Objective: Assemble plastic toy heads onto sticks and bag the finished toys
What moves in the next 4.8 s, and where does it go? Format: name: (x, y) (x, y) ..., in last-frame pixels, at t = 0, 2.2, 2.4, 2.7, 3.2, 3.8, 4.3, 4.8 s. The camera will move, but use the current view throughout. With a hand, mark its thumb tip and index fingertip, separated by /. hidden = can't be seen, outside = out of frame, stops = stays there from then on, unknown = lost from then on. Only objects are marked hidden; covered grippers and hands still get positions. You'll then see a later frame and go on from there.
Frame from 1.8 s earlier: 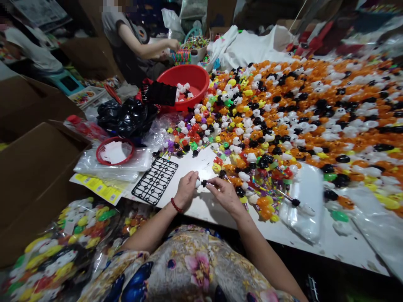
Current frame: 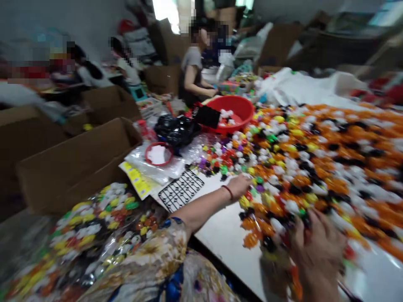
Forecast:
green toy head: hidden hidden (233, 188) (234, 190) (248, 213) (250, 236) (241, 221) hidden
stick with green collar: hidden hidden (237, 193) (251, 204) (255, 220) (257, 241) (250, 229) hidden

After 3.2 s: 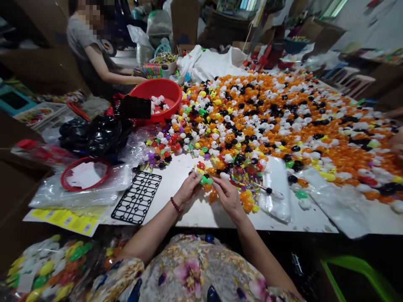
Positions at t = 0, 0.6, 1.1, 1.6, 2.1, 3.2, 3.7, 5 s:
green toy head: (203, 180) (210, 195) (201, 189) hidden hidden hidden hidden hidden
stick with green collar: (210, 182) (215, 196) (209, 190) hidden hidden hidden hidden hidden
stick with black collar: hidden hidden hidden (190, 172) (175, 184) (199, 175) (200, 186) (202, 207)
left hand: (203, 176)/(201, 177) (213, 187)/(206, 196) (198, 183)/(198, 191) (191, 174)/(189, 173) (177, 174)/(177, 178) (188, 165)/(189, 160) (190, 189)/(193, 183) (191, 181)/(193, 186)
right hand: (214, 184)/(209, 178) (217, 197)/(210, 195) (215, 192)/(208, 184) (208, 173)/(203, 168) (192, 159)/(187, 158) (197, 181)/(196, 184) (205, 188)/(199, 182) (206, 207)/(200, 207)

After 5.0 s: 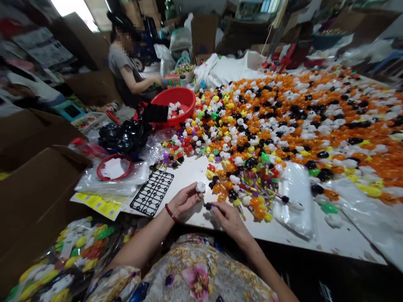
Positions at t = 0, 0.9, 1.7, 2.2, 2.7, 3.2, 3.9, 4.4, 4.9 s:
stick with black collar: (208, 206) (208, 208) (215, 193) (216, 199) (211, 203) hidden hidden hidden hidden
red toy head: hidden hidden (202, 185) (207, 198) (207, 205) (262, 162) (268, 199) stops
black toy head: hidden hidden hidden hidden hidden hidden (191, 160) (185, 176) (186, 187)
left hand: (199, 180)/(201, 185) (194, 151)/(196, 146) (202, 180)/(202, 179) (209, 190)/(208, 195) (208, 193)/(205, 203) (180, 160)/(183, 156) (193, 164)/(192, 162) (181, 163)/(187, 171) (183, 176)/(189, 185)
right hand: (212, 206)/(207, 206) (211, 209)/(206, 208) (218, 198)/(214, 193) (219, 202)/(214, 196) (213, 203)/(206, 201) (221, 168)/(220, 161) (200, 161)/(197, 157) (199, 162)/(196, 157) (196, 189)/(191, 183)

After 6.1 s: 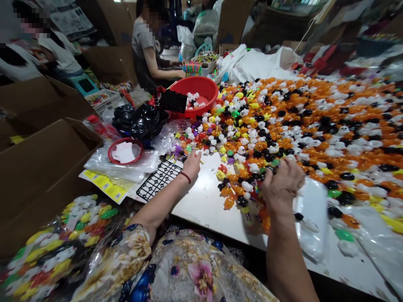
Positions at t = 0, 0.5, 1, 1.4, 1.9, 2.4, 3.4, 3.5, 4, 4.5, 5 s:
stick with red collar: hidden (210, 177) (204, 195) (202, 194) (202, 196) (222, 192) (218, 207) (217, 207) hidden hidden hidden
black toy head: hidden hidden hidden hidden hidden (212, 176) (215, 203) (215, 203) hidden hidden hidden
stick with white collar: hidden hidden hidden hidden hidden hidden hidden hidden hidden (217, 177) (217, 191)
left hand: (196, 163)/(201, 157) (209, 161)/(211, 159) (214, 155)/(216, 153) (216, 161)/(222, 158) (207, 159)/(211, 155) (217, 169)/(215, 174) (216, 190)/(213, 202) (217, 191)/(213, 205) (213, 172)/(217, 167) (219, 176)/(218, 176) (209, 149)/(206, 146)
right hand: (262, 169)/(267, 159) (211, 182)/(208, 170) (204, 198)/(201, 191) (203, 197)/(200, 189) (202, 199)/(200, 190) (223, 196)/(219, 187) (219, 208)/(213, 206) (217, 209)/(210, 207) (255, 177)/(262, 165) (219, 185)/(214, 173) (217, 195)/(214, 185)

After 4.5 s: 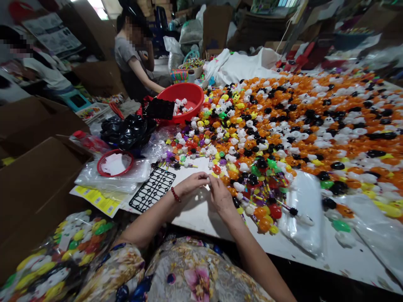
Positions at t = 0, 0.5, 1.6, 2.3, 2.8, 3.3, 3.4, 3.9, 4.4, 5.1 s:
stick with white collar: (208, 180) (210, 193) (213, 194) (244, 169) hidden hidden hidden hidden hidden hidden
red toy head: hidden hidden (206, 190) (240, 161) (246, 161) stops
orange toy head: hidden hidden hidden hidden hidden hidden hidden (197, 183) (200, 194) (201, 203)
stick with black collar: hidden hidden hidden hidden hidden hidden (204, 165) (207, 181) (207, 197) (209, 205)
left hand: (210, 178)/(209, 178) (200, 152)/(196, 149) (211, 191)/(207, 185) (195, 176)/(195, 173) (194, 164)/(199, 165) (198, 155)/(197, 152) (198, 154)/(196, 151) (199, 174)/(198, 180) (205, 183)/(200, 191) (207, 189)/(202, 200)
right hand: (211, 187)/(206, 175) (210, 197)/(207, 188) (215, 198)/(210, 190) (241, 177)/(244, 164) (203, 174)/(198, 165) (200, 167)/(197, 163) (200, 167)/(199, 161) (211, 184)/(206, 176) (209, 198)/(205, 197) (211, 204)/(209, 206)

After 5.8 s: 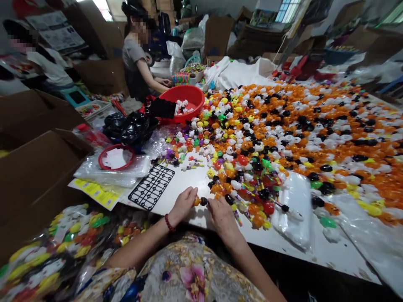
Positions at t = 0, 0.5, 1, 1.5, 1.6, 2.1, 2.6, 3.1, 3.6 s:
black plastic grid rack: (151, 187) (152, 191) (183, 203) (191, 205) (189, 205) (188, 198) (195, 194) stops
orange toy head: (196, 200) (217, 193) (216, 191) (225, 188) (220, 189) (190, 187) (184, 183) (175, 186) (169, 192)
stick with black collar: (204, 201) (217, 205) (215, 200) (220, 197) (214, 198) (188, 194) (181, 191) (174, 193) (169, 199)
left hand: (197, 186)/(194, 198) (157, 212)/(155, 196) (200, 229)/(199, 207) (179, 206)/(183, 200) (172, 205)/(178, 197) (177, 208)/(179, 203) (168, 203)/(169, 195) (168, 200)/(170, 200) (169, 202)/(169, 201)
right hand: (210, 205)/(206, 207) (214, 209)/(215, 211) (209, 202)/(211, 205) (209, 199)/(211, 196) (202, 200)/(205, 198) (179, 194)/(181, 192) (172, 195)/(173, 194) (170, 197)/(169, 197) (171, 200)/(168, 198)

